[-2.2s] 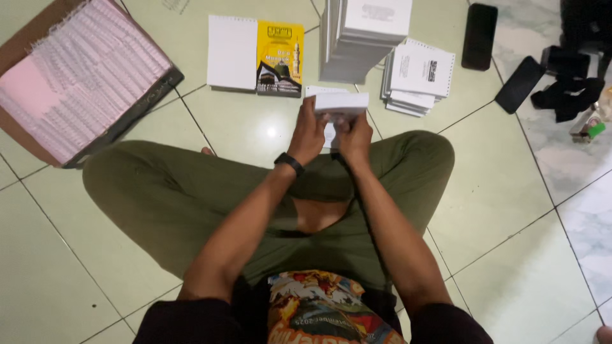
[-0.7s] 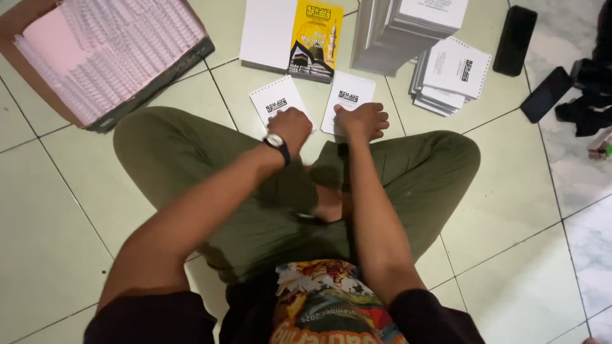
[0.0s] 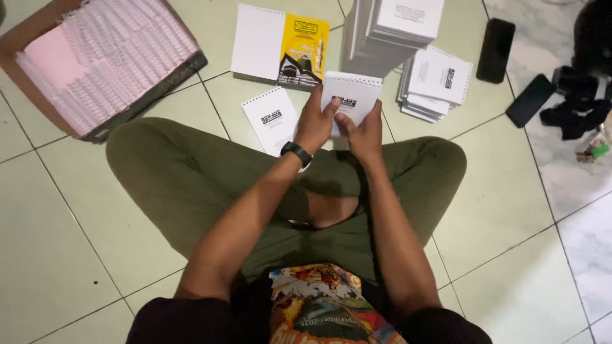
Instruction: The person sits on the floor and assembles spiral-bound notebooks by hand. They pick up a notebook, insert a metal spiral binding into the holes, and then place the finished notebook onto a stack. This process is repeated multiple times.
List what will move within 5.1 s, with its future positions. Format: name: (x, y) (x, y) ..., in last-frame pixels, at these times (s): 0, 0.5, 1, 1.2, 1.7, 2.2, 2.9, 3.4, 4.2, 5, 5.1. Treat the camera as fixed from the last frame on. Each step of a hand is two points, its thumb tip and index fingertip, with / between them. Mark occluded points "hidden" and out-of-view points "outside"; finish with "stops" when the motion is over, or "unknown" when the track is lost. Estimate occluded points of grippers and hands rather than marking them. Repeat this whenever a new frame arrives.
white punched page stack with logo: (350, 102) (354, 102) (381, 113) (452, 101) (452, 82) (417, 127) (419, 128) (423, 128) (449, 68) (443, 75) (443, 75)
left hand: (338, 97)/(328, 85) (337, 105)/(334, 91) (373, 113)/(366, 109) (362, 123)/(358, 110) (395, 143)/(390, 114) (410, 140)/(416, 106) (403, 144)/(418, 113) (406, 146)/(420, 104) (293, 132)/(292, 121) (300, 155)/(284, 111) (286, 126)/(269, 97)
right hand: (338, 114)/(362, 100) (355, 113)/(364, 102) (389, 129)/(402, 118) (456, 113)/(466, 109) (458, 100)/(452, 107) (431, 147)/(417, 140) (429, 156)/(416, 143) (431, 155)/(421, 144) (462, 79)/(468, 75) (397, 108)/(413, 103) (343, 127)/(353, 116)

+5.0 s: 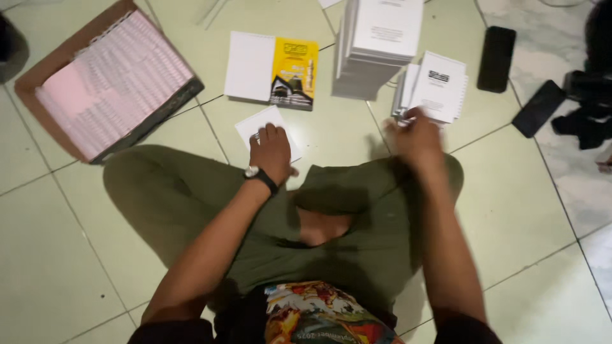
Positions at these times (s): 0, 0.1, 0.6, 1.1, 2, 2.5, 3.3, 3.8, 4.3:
left hand: (293, 173)/(277, 131) (279, 145)/(261, 118) (252, 127)/(244, 110) (256, 130)/(248, 118) (290, 152)/(285, 145) (275, 149)/(268, 143) (274, 144)/(269, 139) stops
right hand: (386, 125)/(404, 119) (331, 145)/(344, 134) (282, 153)/(314, 147) (286, 147)/(303, 127) (314, 157)/(322, 152) (303, 148)/(294, 154) (298, 147)/(288, 155) stops

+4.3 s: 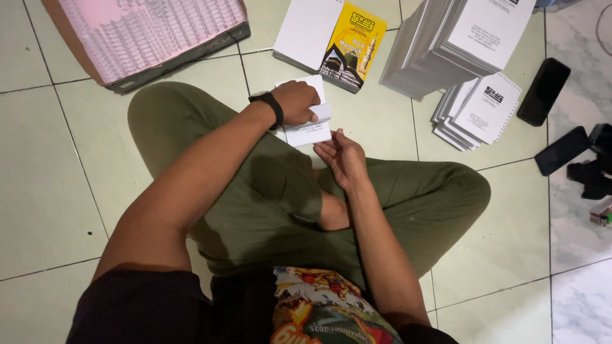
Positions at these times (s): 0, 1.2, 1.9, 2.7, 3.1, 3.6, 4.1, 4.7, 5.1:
right hand: (340, 129)/(324, 133) (340, 129)/(325, 132) (340, 130)/(324, 132) (336, 132)/(326, 132) (336, 135)/(328, 130) (326, 139)/(331, 124) (322, 133)/(331, 124) (326, 141)/(329, 127) (320, 137)/(331, 124)

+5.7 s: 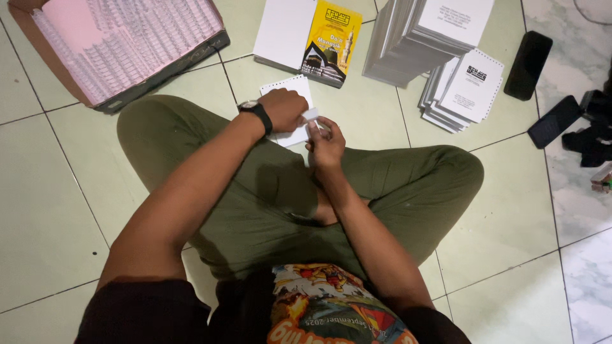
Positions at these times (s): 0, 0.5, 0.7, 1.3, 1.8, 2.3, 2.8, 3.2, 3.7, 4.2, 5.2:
right hand: (312, 123)/(319, 119) (311, 130)/(319, 120) (312, 131)/(318, 120) (308, 129)/(317, 119) (308, 133)/(318, 119) (310, 135)/(319, 120) (316, 138)/(319, 123) (314, 126)/(315, 124) (312, 126)/(310, 126) (314, 137)/(320, 126) (316, 139)/(320, 123)

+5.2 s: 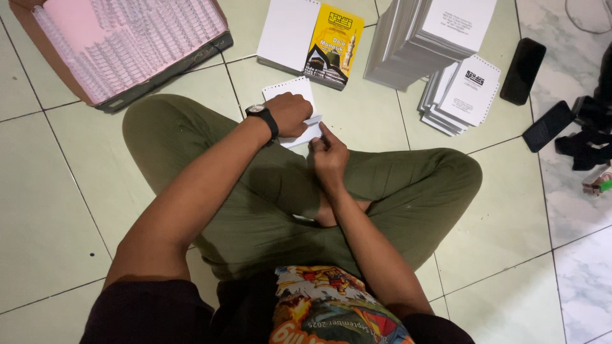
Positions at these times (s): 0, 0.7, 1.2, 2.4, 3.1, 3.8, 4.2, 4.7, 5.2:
white punched page stack with logo: (292, 109) (292, 109) (291, 110) (306, 115) (349, 130) (327, 144) (328, 149) (352, 142) (374, 122)
white punched page stack with logo: hidden hidden hidden hidden (522, 96) (498, 88) (487, 89) (509, 87) (509, 87)
left hand: (305, 124)/(295, 125) (306, 126)/(296, 125) (306, 128)/(300, 123) (304, 114)/(301, 108) (320, 143)/(321, 131) (295, 162)/(299, 140) (294, 164)/(302, 146) (337, 166)/(348, 153) (362, 124)/(322, 66)
right hand: (318, 140)/(322, 125) (312, 128)/(321, 121) (313, 124)/(319, 124) (325, 131)/(329, 125) (501, 133)/(499, 136) (464, 98)/(456, 112) (457, 104)/(457, 104) (402, 141)/(357, 154) (371, 134)/(381, 115)

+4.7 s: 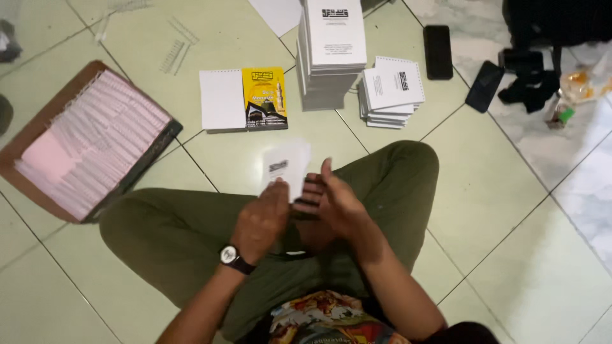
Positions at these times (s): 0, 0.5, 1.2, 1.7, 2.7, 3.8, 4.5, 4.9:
white punched page stack with logo: (284, 173) (300, 148) (301, 132) (414, 85) (401, 77) (381, 88) stops
left hand: (284, 197)/(286, 183) (287, 154)/(235, 122) (289, 136)/(276, 128) (384, 104)/(362, 93) (394, 58)/(358, 74) (320, 62)/(345, 24) (325, 68)/(332, 35) (330, 71)/(330, 38)
right hand: (328, 155)/(308, 178) (308, 158)/(309, 139) (315, 136)/(314, 131) (421, 99)/(425, 94) (431, 54)/(404, 74) (356, 84)/(346, 32) (377, 71)/(375, 40) (379, 69)/(374, 47)

